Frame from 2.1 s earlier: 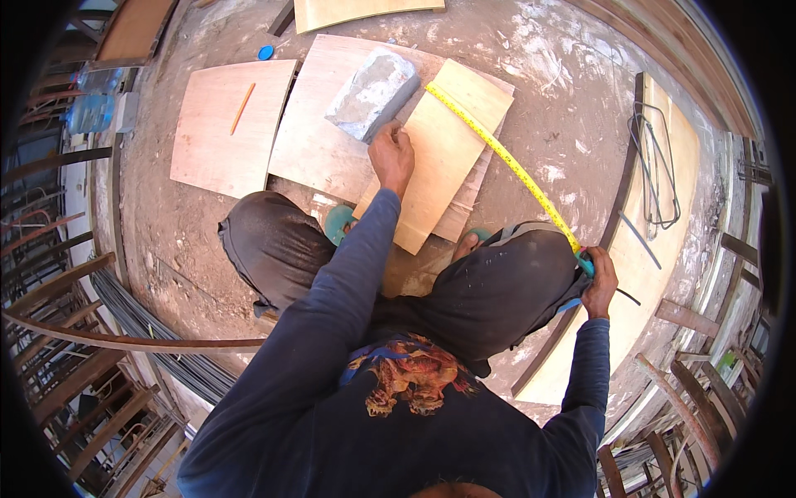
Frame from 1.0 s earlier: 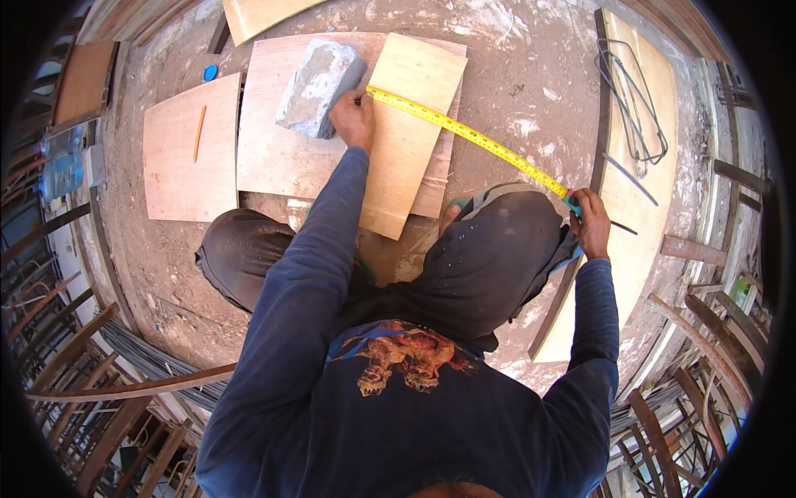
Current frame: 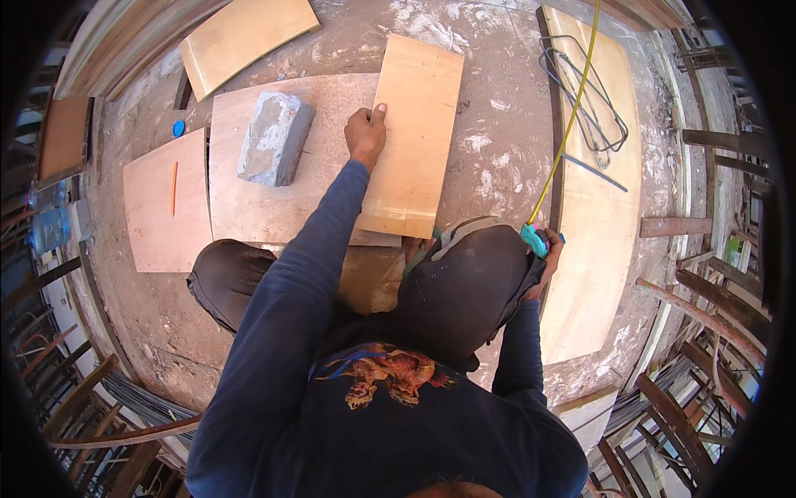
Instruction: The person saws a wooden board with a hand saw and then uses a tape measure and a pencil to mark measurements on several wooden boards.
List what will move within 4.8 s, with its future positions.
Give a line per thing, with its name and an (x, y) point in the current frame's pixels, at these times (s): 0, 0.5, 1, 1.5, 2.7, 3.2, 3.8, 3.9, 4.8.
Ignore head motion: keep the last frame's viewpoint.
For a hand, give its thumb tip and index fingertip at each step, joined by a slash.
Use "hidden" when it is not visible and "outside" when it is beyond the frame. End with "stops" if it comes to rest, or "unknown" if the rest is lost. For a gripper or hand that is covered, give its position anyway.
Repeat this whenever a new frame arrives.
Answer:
teal and pink tape measure: (535, 240) (554, 225) (475, 159) (204, 204) (304, 153) (333, 173) (337, 178) stops
narrow yellowish wooden board: (410, 134) (480, 123) (481, 117) stops
wide pinkish plywood panel: (167, 205) (167, 205) (167, 205) (167, 205) (167, 205) (171, 208) (152, 218) (157, 220) (160, 267)
orange pencil: (174, 189) (174, 189) (174, 189) (174, 189) (174, 189) (174, 189) (174, 189) (174, 189) (170, 233)
left hand: (384, 107)/(378, 124) (456, 116)/(441, 104) (190, 209)/(191, 207) (240, 284)/(226, 289) (227, 277)/(245, 268) (223, 258)/(230, 245) (184, 268)/(183, 256) (195, 265)/(195, 258) (202, 340)/(203, 329)
right hand: (525, 240)/(546, 231) (546, 233)/(560, 222) (480, 159)/(480, 131) (235, 188)/(210, 182) (312, 139)/(324, 117) (330, 165)/(349, 147) (336, 166)/(357, 146) (338, 153)/(359, 132) (181, 224)/(177, 220)

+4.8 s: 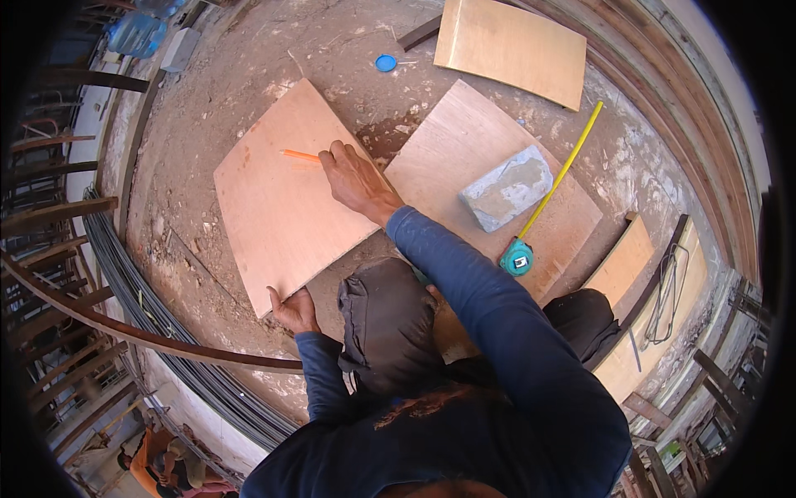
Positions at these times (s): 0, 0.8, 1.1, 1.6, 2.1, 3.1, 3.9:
teal and pink tape measure: (516, 258) (516, 258) (516, 258) (512, 247) (622, 280) (563, 246) (715, 304)
wide pinkish plywood panel: (296, 199) (201, 219) (201, 251) (230, 231) (433, 145) (500, 143) (497, 175)
orange pencil: (306, 157) (460, 152) (470, 154) (514, 226) (629, 266) (563, 219) (711, 183)
grey concrete brick: (507, 188) (431, 140) (310, 77) stops
left hand: (268, 287)/(269, 272) (116, 278)/(124, 267) (96, 295)/(99, 284) (78, 256)/(76, 226) outside outside (644, 176)/(614, 137)
right hand: (344, 169)/(341, 160) (439, 170)/(453, 161) (466, 173)/(478, 182) (492, 249)/(524, 248) (615, 264)/(622, 270) (550, 243)/(549, 232) (685, 292)/(720, 204)

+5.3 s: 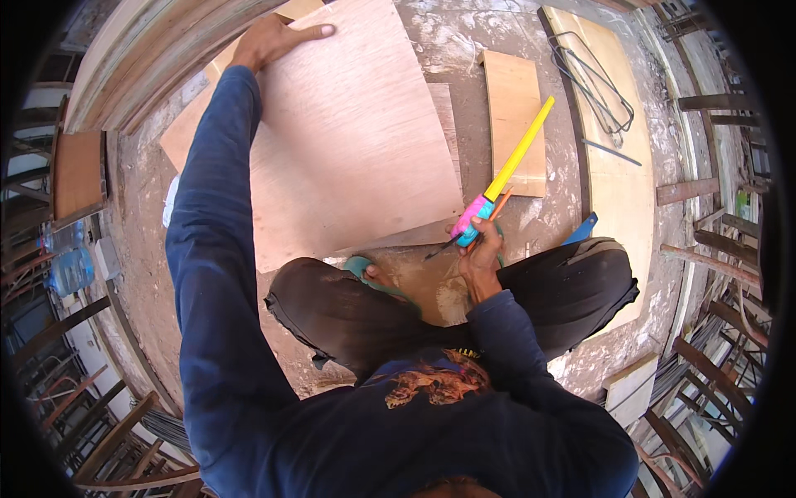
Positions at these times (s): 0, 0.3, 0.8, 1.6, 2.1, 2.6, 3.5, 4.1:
teal and pink tape measure: (473, 220) (478, 237) (474, 232) (467, 145) (481, 180) (488, 180) (495, 189) (495, 192)
wide pinkish plywood panel: (348, 137) (388, 146) (365, 156) stops
orange pencil: (498, 209) (505, 227) (496, 226) (465, 160) (478, 188) (490, 161) (498, 170) (496, 173)
left hand: (332, 33)/(294, 32) (404, 66)/(370, 58) (315, 113)/(308, 104) (264, 193)/(258, 192) (274, 204)/(268, 208) (267, 209)/(264, 211) (272, 216)/(265, 215) (271, 215)/(264, 214)
right hand: (478, 209)/(470, 208) (483, 231)/(480, 230) (457, 233)/(487, 214) (483, 154)/(455, 137) (492, 192)/(479, 169) (488, 200)/(489, 170) (498, 206)/(503, 182) (498, 208)/(505, 185)

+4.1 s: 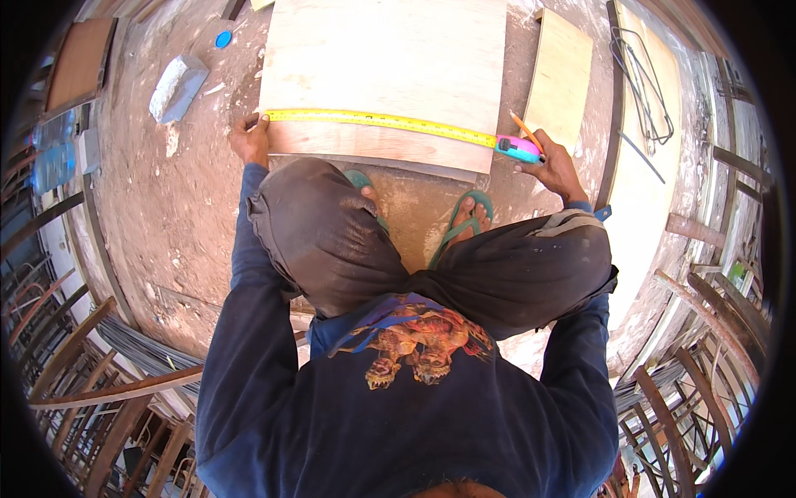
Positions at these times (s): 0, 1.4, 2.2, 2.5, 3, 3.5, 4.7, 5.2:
teal and pink tape measure: (519, 149) (511, 147) (501, 147) (503, 154) (483, 153) hidden (522, 165) (519, 168)
orange pencil: (526, 131) (517, 133) (488, 125) (498, 128) (478, 123) (472, 123) (501, 147) (496, 151)
left hand: (265, 116)/(257, 115) (264, 118)/(256, 120) (266, 119)/(257, 119) (267, 119)/(258, 119) (267, 110)/(264, 111) (273, 98)/(269, 97) (268, 123)/(259, 119) (262, 129)/(261, 123)
right hand: (518, 168)/(532, 146) (512, 165)/(520, 141) (491, 148)/(514, 143) (491, 154)/(511, 148) (477, 152)/(493, 153) (469, 154)/(485, 157) (512, 157)/(513, 157) (507, 161)/(499, 155)

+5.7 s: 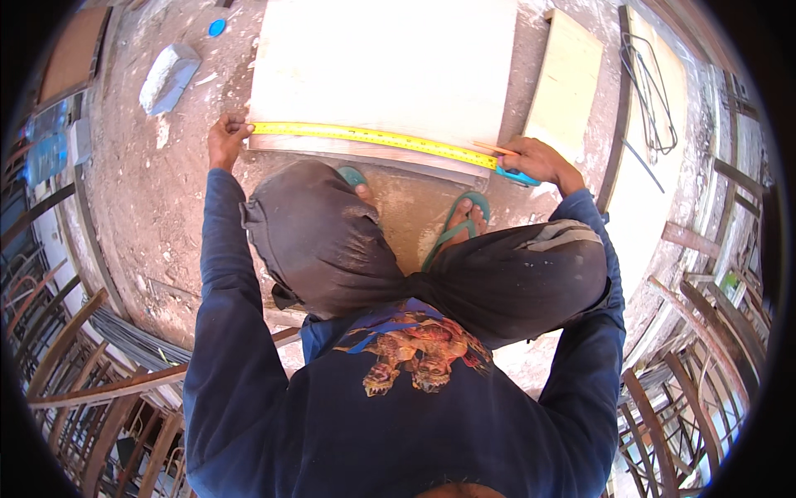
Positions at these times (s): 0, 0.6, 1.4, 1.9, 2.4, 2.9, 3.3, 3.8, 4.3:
teal and pink tape measure: (516, 171) (529, 172) (525, 174) (524, 173) (524, 173) (521, 173) (521, 173) (515, 171) (535, 171)
orange pencil: (495, 148) (514, 150) (511, 153) (512, 154) (510, 153) (508, 153) (507, 152) (502, 151) (522, 138)
right hand: (505, 162)/(499, 155) (518, 166)/(517, 158) (515, 166)/(512, 157) (514, 165)/(509, 156) (512, 164)/(509, 156) (511, 163)/(506, 151) (509, 163)/(505, 151) (504, 163)/(500, 151) (524, 151)/(520, 160)

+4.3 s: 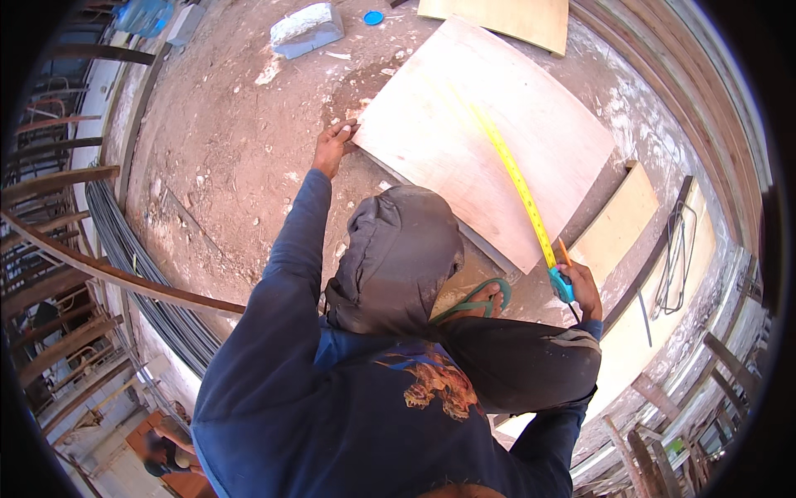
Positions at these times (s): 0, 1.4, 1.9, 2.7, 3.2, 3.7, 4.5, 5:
teal and pink tape measure: (562, 285) (625, 323) (636, 314) (627, 433) (571, 447) (556, 429) (579, 454) (554, 398)
orange pencil: (565, 254) (651, 303) (667, 284) (656, 435) (605, 458) (598, 444) (605, 475) (577, 412)
left hand: (350, 125)/(357, 124) (587, 239)/(598, 220) (616, 314)/(652, 306) (608, 428)/(650, 422) (547, 443)/(593, 444) (524, 406)/(572, 404) (553, 439)/(579, 439) (534, 388)/(572, 398)
right hand: (562, 266)/(555, 271) (635, 339)/(619, 293) (656, 330)/(640, 271) (635, 457)/(639, 409) (563, 484)/(592, 420) (562, 453)/(584, 404) (587, 475)/(596, 445) (559, 419)/(567, 384)

